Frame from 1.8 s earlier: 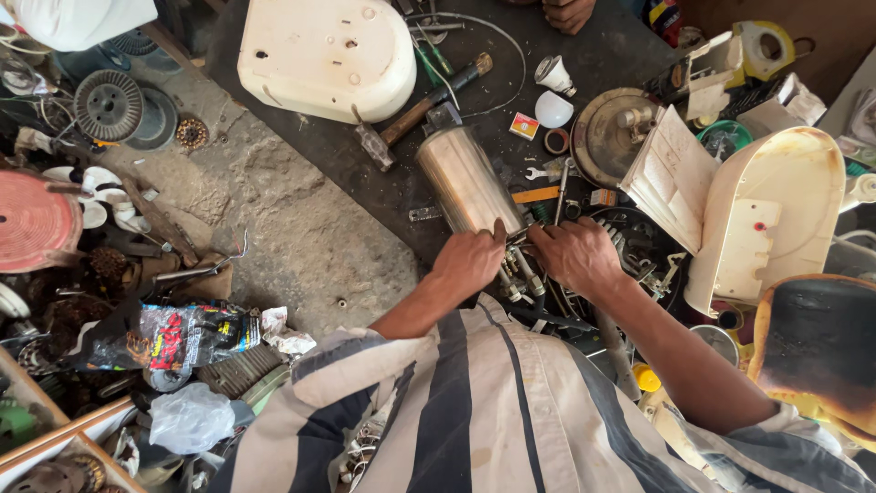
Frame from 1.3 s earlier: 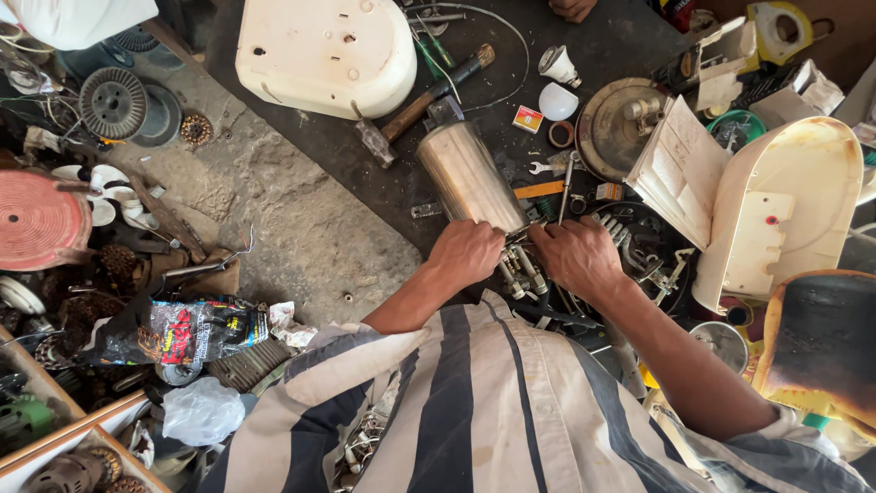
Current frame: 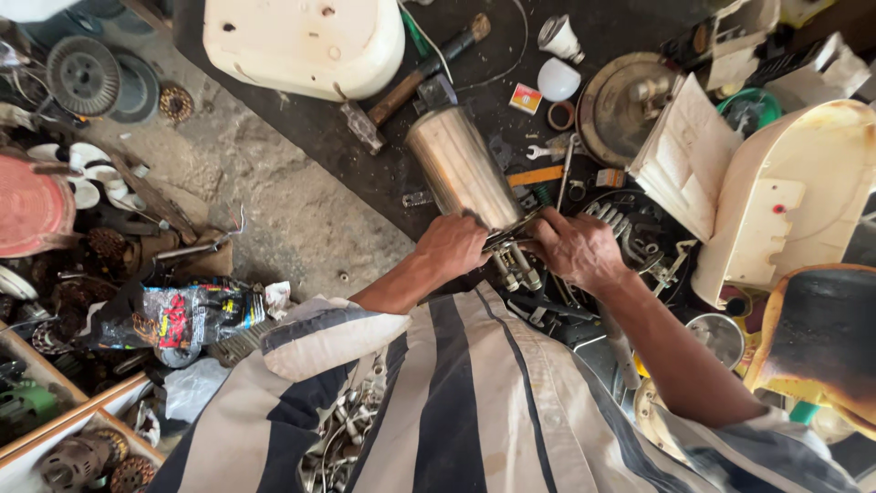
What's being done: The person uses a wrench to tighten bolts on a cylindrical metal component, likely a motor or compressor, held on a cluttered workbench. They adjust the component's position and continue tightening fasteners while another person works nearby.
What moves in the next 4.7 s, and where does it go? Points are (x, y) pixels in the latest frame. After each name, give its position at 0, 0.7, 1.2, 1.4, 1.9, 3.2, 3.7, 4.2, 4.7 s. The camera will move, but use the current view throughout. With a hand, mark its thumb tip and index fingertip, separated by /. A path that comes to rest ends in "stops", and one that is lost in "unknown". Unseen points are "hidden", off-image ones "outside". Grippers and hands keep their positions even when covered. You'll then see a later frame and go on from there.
stainless steel cylindrical tank with flange and pipes: (467, 177) (481, 160) (492, 157) (493, 157) (493, 156) (488, 160) (475, 165) (469, 169) (466, 169)
small steel combination wrench: (520, 226) (529, 212) (546, 221) (547, 221) (552, 215) (542, 217) hidden hidden hidden
left hand: (487, 255)/(472, 243) (490, 217)/(486, 218) (506, 212)/(504, 208) (506, 211)/(503, 214) (520, 206)/(518, 211) (509, 225)/(507, 222) (481, 241)/(472, 226) (463, 249)/(441, 239) (466, 210)/(464, 208)
right hand: (520, 245)/(536, 226) (547, 228)/(537, 214) (570, 226)/(554, 215) (571, 239)/(559, 224) (571, 241)/(574, 233) (561, 245)/(567, 245) (529, 282)/(528, 277) (505, 275)/(508, 263) (530, 264)/(532, 243)

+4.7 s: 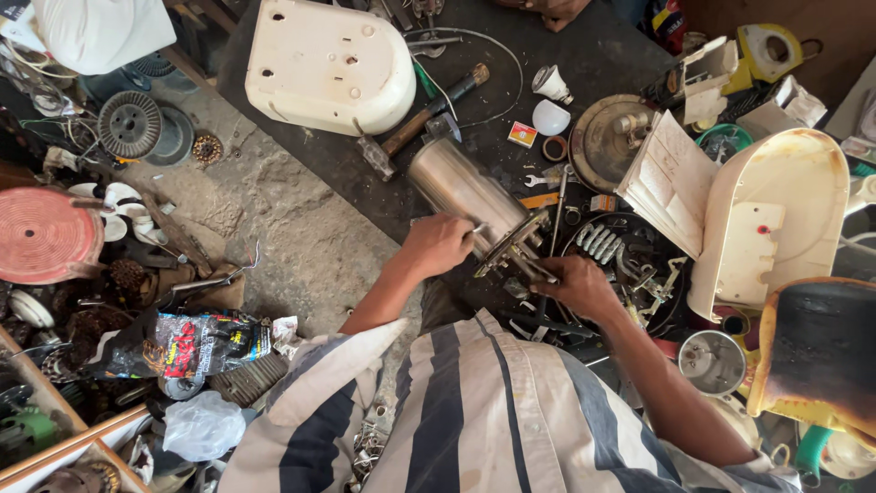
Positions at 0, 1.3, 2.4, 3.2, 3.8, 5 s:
stainless steel cylindrical tank with flange and pipes: (469, 200) (462, 203) (463, 201) (467, 197) (470, 204) (471, 218)
left hand: (470, 236)/(468, 235) (491, 239)/(488, 236) (518, 226)/(524, 222) (546, 202)/(535, 216) (548, 213)/(516, 245) (541, 253)/(527, 264)
right hand: (532, 291)/(534, 272) (517, 303)/(527, 281) (527, 296)/(536, 274) (574, 269)/(572, 246) (537, 303)/(539, 266) (487, 323)/(497, 290)

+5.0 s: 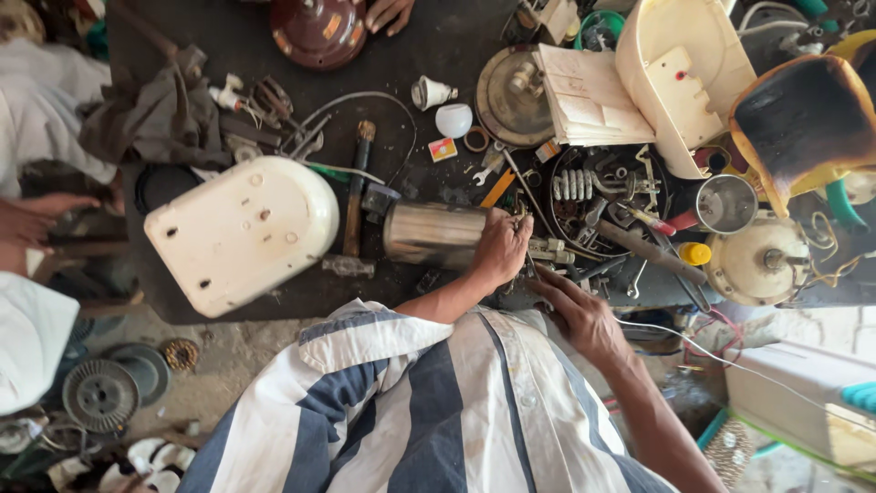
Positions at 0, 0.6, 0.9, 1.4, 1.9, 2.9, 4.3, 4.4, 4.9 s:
stainless steel cylindrical tank with flange and pipes: (453, 237) (439, 247) (428, 273) (429, 270) (428, 268) (430, 272) (434, 263) stops
left hand: (530, 218)/(524, 233) (510, 232)/(497, 244) (489, 234)/(487, 246) (486, 227)/(488, 209) (488, 236)/(492, 234) (491, 235)/(493, 227) (500, 222)/(507, 214) (501, 224)/(508, 215) (504, 227)/(513, 212)
right hand: (544, 310)/(530, 281) (514, 302)/(512, 292) (499, 288)/(508, 281) (504, 283)/(514, 281) (513, 285)/(506, 282) (508, 207)/(513, 197) (528, 263)/(542, 260) (516, 283)/(526, 280) (509, 299)/(519, 293)

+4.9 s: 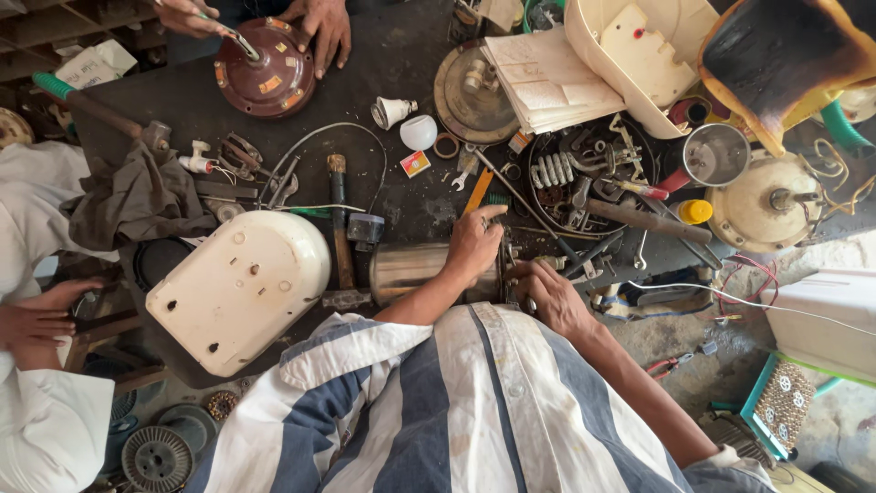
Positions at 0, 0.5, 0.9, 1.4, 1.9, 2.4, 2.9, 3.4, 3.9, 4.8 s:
left hand: (498, 223)/(504, 206) (495, 228)/(508, 219) (497, 225)/(505, 212) (493, 232)/(506, 219) (495, 250)/(506, 238) (474, 236)/(483, 217) (464, 241)/(470, 214) (475, 224)/(477, 200) (485, 225)/(486, 206) (491, 232)/(484, 209)
right hand: (516, 297)/(524, 289) (523, 299)/(533, 294) (524, 280)/(534, 284) (519, 280)/(528, 278) (515, 296)/(514, 287) (530, 279)/(524, 271) (529, 260)/(526, 253) (544, 278)/(525, 263) (541, 275)/(528, 260) (523, 279)/(527, 273)

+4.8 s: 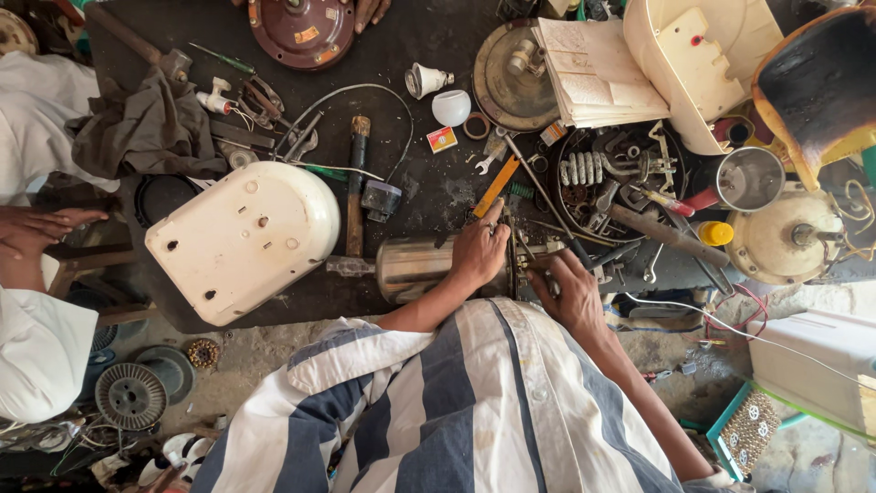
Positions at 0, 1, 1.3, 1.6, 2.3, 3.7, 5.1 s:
stainless steel cylindrical tank with flange and pipes: (445, 267) (448, 276) (448, 272) (447, 274) (447, 277) (452, 282) (452, 284)
small steel combination wrench: hidden (548, 290) (551, 282) hidden hidden (568, 231) (537, 267)
left hand: (503, 222)/(499, 197) (499, 250)/(507, 209) (500, 243)/(509, 202) (500, 248)/(509, 209) (492, 253)/(487, 210) (498, 232)/(494, 195) (519, 242)/(499, 199)
right hand: (529, 274)/(534, 268) (537, 282)/(533, 269) (541, 278)/(530, 261) (537, 280)/(528, 269) (529, 269)/(534, 256) (536, 270)/(546, 265) (558, 280)/(553, 284)

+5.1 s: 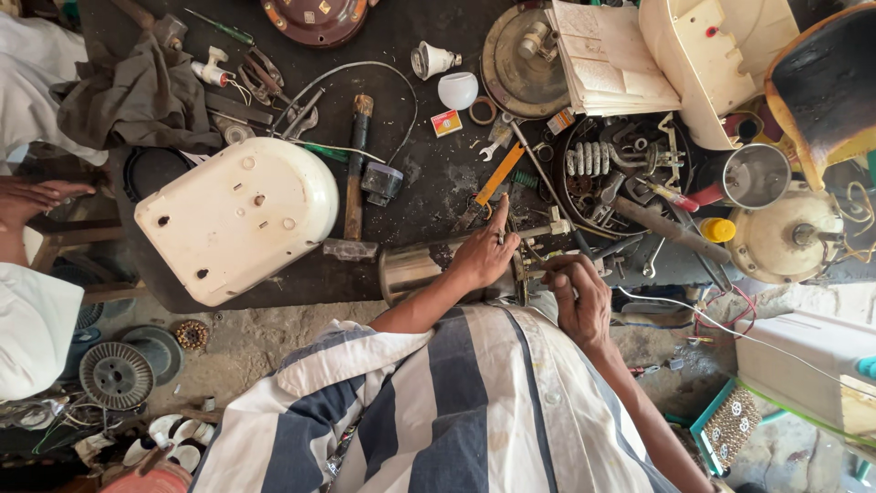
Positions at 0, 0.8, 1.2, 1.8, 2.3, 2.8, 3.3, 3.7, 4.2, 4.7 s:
small steel combination wrench: (538, 257) (531, 252) (536, 256) (544, 264) (550, 245) (536, 194) (522, 139) (553, 213) (543, 223) (551, 235)
left hand: (519, 232)/(500, 188) (505, 221)/(492, 186) (492, 205)/(478, 178) (485, 204)/(485, 172) (494, 203)/(502, 195) (481, 199)/(481, 190) (463, 202)/(472, 205) (466, 203)/(475, 210) (469, 205)/(476, 211) (473, 210)/(481, 215)
right hand: (559, 272)/(552, 275) (539, 279)/(542, 278) (540, 260)/(533, 255) (533, 257)/(528, 241) (546, 240)/(535, 227) (513, 192)/(512, 187) (504, 176)/(510, 167) (530, 221)/(526, 214) (530, 229)/(530, 219) (533, 232)/(519, 224)

